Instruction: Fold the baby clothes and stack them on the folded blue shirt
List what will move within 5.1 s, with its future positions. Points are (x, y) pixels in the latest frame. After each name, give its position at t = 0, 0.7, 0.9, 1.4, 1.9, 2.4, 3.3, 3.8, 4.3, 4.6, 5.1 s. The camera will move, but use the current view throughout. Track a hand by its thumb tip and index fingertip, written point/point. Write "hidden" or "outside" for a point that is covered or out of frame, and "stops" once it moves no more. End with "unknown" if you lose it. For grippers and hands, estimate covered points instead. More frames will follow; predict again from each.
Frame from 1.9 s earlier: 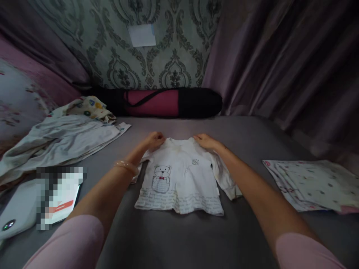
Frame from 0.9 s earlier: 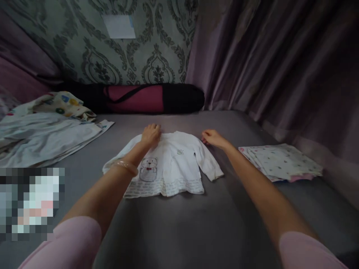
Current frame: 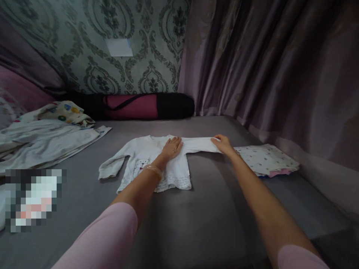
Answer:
white baby shirt with bear print: (156, 160) (157, 161) (158, 160) (158, 161) (155, 162) (155, 163) (154, 163) (148, 167) (151, 164) (151, 165) (154, 163)
left hand: (182, 144)/(182, 139) (188, 149)/(181, 139) (188, 148)/(181, 139) (141, 161)/(139, 157) (125, 193)/(124, 180) (118, 189)/(126, 179) (150, 185)/(156, 178) (154, 194)/(154, 185) (152, 189)/(153, 190) (155, 191)/(158, 192) (153, 183)/(159, 173)
right hand: (211, 139)/(211, 139) (212, 142)/(213, 143) (211, 141)/(212, 141) (207, 154)/(206, 156) (188, 186)/(185, 176) (191, 184)/(186, 175) (170, 171)/(172, 159) (177, 200)/(173, 198) (166, 178)/(164, 181) (162, 171)/(160, 173) (163, 167)/(161, 166)

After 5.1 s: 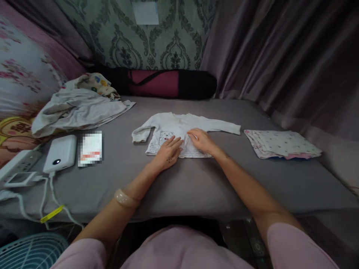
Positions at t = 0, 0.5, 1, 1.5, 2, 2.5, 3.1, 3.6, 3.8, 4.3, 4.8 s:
left hand: (180, 150)/(183, 143) (180, 152)/(182, 143) (180, 153)/(182, 144) (181, 152)/(182, 143) (141, 129)/(139, 126) (143, 135)/(138, 136) (119, 125)/(118, 123) (124, 120)/(121, 119) (122, 118)/(121, 117) (122, 117)/(116, 117) (150, 147)/(145, 152)
right hand: (188, 138)/(185, 138) (192, 152)/(189, 142) (195, 145)/(192, 144) (186, 148)/(185, 139) (184, 140)/(184, 147) (160, 119)/(159, 116) (156, 122)/(160, 116) (156, 122)/(158, 116) (156, 121)/(159, 115) (158, 121)/(161, 115) (160, 134)/(164, 126)

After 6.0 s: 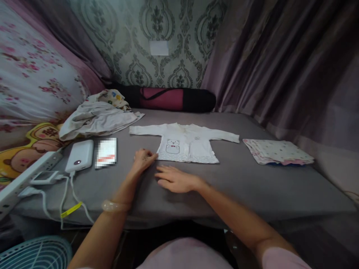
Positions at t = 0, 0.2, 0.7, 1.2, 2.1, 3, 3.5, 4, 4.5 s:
white baby shirt with bear print: (186, 142) (186, 142) (186, 142) (186, 142) (185, 145) (185, 144) (193, 138) stops
left hand: (156, 154)/(153, 157) (157, 153)/(155, 154) (166, 159)/(169, 153) (166, 158)/(166, 150) (184, 139)/(188, 136) (211, 137)/(204, 129) unknown
right hand: (159, 179)/(155, 173) (179, 151)/(176, 146) (180, 153)/(183, 144) (197, 150)/(202, 143) (233, 136)/(239, 136) (242, 125)/(239, 127) (215, 115)/(215, 115) (219, 117)/(221, 116) (223, 115)/(224, 113)

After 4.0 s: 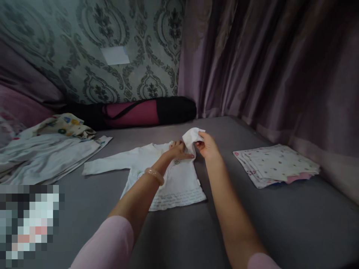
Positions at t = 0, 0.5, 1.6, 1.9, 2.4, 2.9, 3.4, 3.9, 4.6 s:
white baby shirt with bear print: (164, 173) (164, 173) (164, 173) (163, 172) (166, 172) (158, 172) (158, 172) (158, 172) (155, 173)
left hand: (195, 158)/(187, 144) (193, 157)/(188, 144) (155, 149)/(156, 149) (152, 151)/(149, 145) (148, 155)/(153, 152) (121, 164)/(121, 158) (90, 168)/(89, 166) (90, 169)/(80, 175) (80, 165)/(83, 162)
right hand: (198, 133)/(199, 132) (202, 131)/(202, 128) (176, 151)/(180, 144) unknown

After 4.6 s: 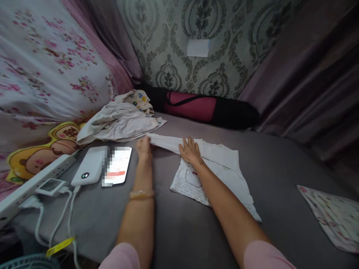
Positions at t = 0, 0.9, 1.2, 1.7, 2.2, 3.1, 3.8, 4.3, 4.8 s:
white baby shirt with bear print: (210, 171) (215, 176) (219, 176) (211, 173) stops
left hand: (149, 137)/(150, 136) (182, 125)/(182, 124) (211, 131)/(206, 134) (192, 148)/(193, 141) (196, 154)/(197, 147) (190, 156)/(191, 151) (189, 156)/(192, 152) (187, 156)/(189, 151) (183, 151)/(185, 149)
right hand: (180, 145)/(184, 139) (227, 152)/(215, 151) (232, 152)/(215, 150) (222, 154)/(220, 146) (222, 158)/(222, 148) (194, 138)/(195, 139) (190, 138)/(191, 140) (193, 138)/(191, 137) (185, 147)/(185, 141)

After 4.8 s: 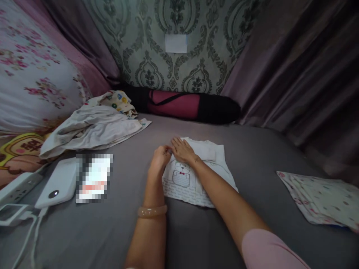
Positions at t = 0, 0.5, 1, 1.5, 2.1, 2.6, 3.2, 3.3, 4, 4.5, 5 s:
white baby shirt with bear print: (197, 170) (198, 170) (198, 170) (198, 170) (198, 170) (199, 170) (199, 172) (200, 172) (201, 174) (202, 160) (197, 151)
left hand: (168, 151)/(171, 150) (178, 151)/(181, 148) (184, 158)/(183, 154) (183, 159)/(183, 153) (190, 187)/(189, 172) (168, 188)/(162, 175) (170, 188)/(161, 189) (171, 187)/(164, 182) (169, 192)/(173, 189) (178, 154)/(177, 154) (179, 137)/(176, 136)
right hand: (171, 148)/(171, 141) (187, 151)/(191, 143) (202, 150)/(206, 143) (226, 174)/(224, 161) (226, 189)/(221, 174) (235, 198)/(235, 193) (233, 198)/(237, 203) (235, 198)/(238, 202) (241, 204)/(234, 202) (237, 164)/(233, 162) (223, 146)/(223, 150)

